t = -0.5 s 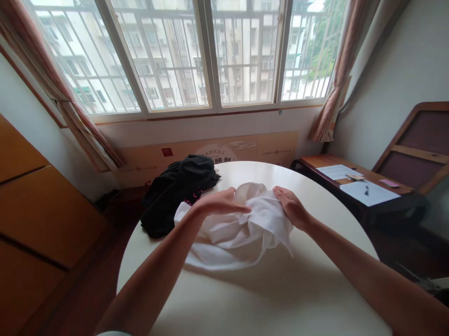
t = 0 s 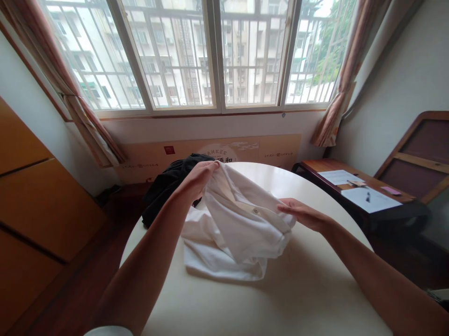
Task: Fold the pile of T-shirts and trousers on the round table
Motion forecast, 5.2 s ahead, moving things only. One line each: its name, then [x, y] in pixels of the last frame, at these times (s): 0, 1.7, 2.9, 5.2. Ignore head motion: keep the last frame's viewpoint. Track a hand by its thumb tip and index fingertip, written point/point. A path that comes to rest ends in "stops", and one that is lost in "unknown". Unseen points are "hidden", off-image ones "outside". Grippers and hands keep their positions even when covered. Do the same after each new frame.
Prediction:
white T-shirt: [237, 224] [248, 221] [241, 234] [258, 245]
left hand: [223, 165]/[219, 172] [239, 210]/[237, 196] [209, 196]/[209, 196] [194, 177]/[193, 175]
right hand: [279, 206]/[274, 215] [282, 198]/[294, 200] [284, 191]/[283, 192] [280, 191]/[280, 184]

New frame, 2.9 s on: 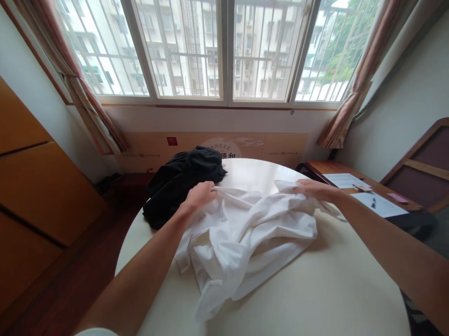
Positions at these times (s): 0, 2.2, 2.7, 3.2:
white T-shirt: [246, 233] [264, 246] [257, 239] [256, 237]
left hand: [214, 191]/[214, 191] [200, 170]/[199, 168] [203, 147]/[200, 142] [242, 178]/[237, 172]
right hand: [293, 191]/[292, 192] [289, 191]/[288, 183] unknown

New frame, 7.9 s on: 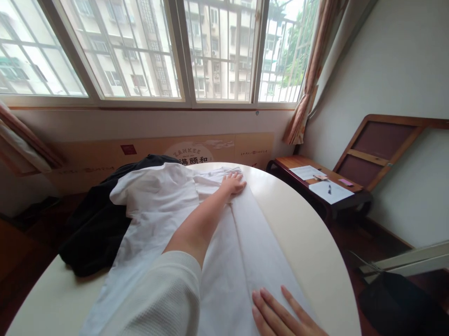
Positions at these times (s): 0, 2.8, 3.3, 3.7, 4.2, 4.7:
white T-shirt: [221, 257] [217, 257] [220, 256] [220, 248] [217, 244] [214, 240]
left hand: [246, 182]/[242, 175] [265, 292]/[264, 281] unknown

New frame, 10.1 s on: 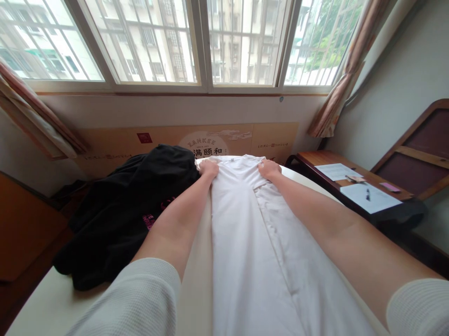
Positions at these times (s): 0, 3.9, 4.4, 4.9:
white T-shirt: [260, 247] outside [292, 298] [264, 212]

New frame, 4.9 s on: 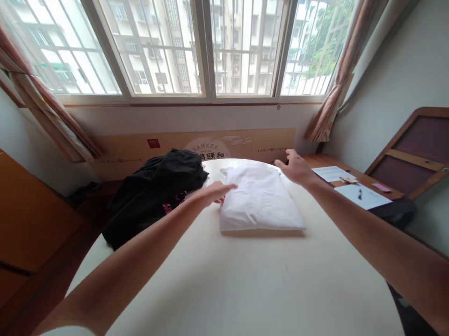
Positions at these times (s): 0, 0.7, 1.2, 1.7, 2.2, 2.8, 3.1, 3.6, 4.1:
white T-shirt: [258, 200] [259, 240] [260, 235] [260, 238] [264, 233] [265, 232] [279, 214] [285, 200] [287, 202]
left hand: [236, 187]/[228, 190] [233, 231]/[219, 210] [225, 184]/[222, 178] [220, 185]/[219, 175] [221, 194]/[219, 185] [216, 195]/[214, 192] [213, 199]/[215, 197] stops
right hand: [275, 166]/[282, 157] [275, 247]/[273, 226] [260, 238]/[256, 217] [251, 265]/[241, 230] outside/[211, 292] [266, 225]/[264, 211] [279, 212]/[278, 201] [285, 198]/[283, 191] [282, 205]/[279, 197]

